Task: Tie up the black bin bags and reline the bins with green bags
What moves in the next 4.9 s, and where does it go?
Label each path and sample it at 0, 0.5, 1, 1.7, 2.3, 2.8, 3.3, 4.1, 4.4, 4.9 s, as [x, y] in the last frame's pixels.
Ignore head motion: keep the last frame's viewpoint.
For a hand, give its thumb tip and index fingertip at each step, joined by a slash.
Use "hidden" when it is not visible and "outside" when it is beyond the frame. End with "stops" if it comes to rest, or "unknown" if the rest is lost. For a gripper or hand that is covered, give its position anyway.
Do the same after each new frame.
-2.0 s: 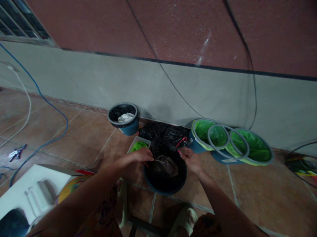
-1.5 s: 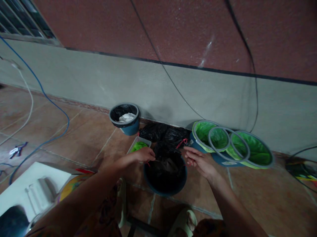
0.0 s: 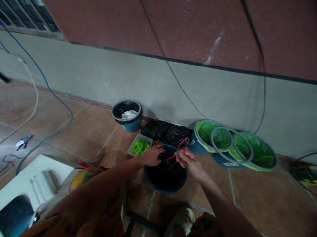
left hand: [160, 162]/[166, 154] [168, 170]/[169, 165] [174, 165]/[172, 161] [176, 163]/[176, 166] [167, 148]/[168, 155] [175, 162]/[181, 163] [174, 160]/[176, 164] [170, 162]/[172, 164] [171, 162]/[172, 162] [171, 160]/[170, 161]
right hand: [179, 152]/[175, 155] [183, 149]/[180, 153] [185, 147]/[181, 145] [184, 145]/[181, 140] [200, 149]/[197, 147] [178, 148]/[175, 148] [170, 158]/[170, 150] [178, 163]/[173, 160] [172, 161]/[165, 159] [176, 158]/[172, 159]

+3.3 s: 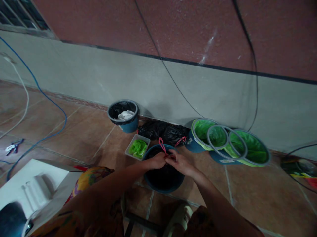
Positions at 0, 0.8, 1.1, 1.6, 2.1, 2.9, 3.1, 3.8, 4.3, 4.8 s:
left hand: [172, 159]/[173, 163] [168, 161]/[170, 163] [169, 161]/[170, 162] [169, 159]/[168, 161] [164, 160]/[163, 163] [171, 155]/[169, 161] [171, 159]/[169, 160] [171, 159]/[172, 163] [168, 160]/[168, 162] [172, 159]/[169, 162]
right hand: [168, 158]/[168, 150] [175, 162]/[171, 159] [170, 161]/[163, 158] [173, 157]/[170, 158] [178, 156]/[178, 161] [178, 154]/[179, 160] [175, 155]/[177, 161] [168, 161]/[164, 155] [169, 163]/[168, 165] [172, 158]/[171, 160]

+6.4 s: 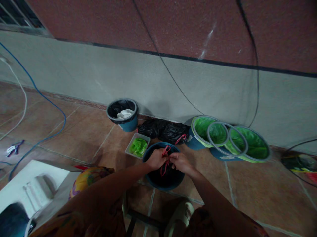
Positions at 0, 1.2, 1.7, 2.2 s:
black bin bag with red drawstring: [164, 173] [164, 172] [164, 170] [161, 165]
left hand: [168, 158]/[168, 159] [159, 175]/[165, 158] [162, 164]/[163, 163] [157, 144]/[162, 139]
right hand: [170, 160]/[167, 162] [170, 174]/[168, 160] [166, 176]/[164, 156] [170, 159]/[165, 155]

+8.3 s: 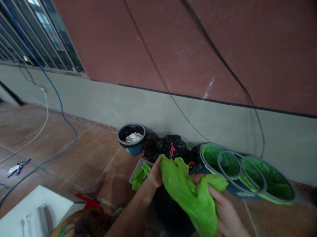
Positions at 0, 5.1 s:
green bin bag: [191, 194] [181, 201]
left hand: [163, 157]/[175, 164] [171, 181]/[173, 179]

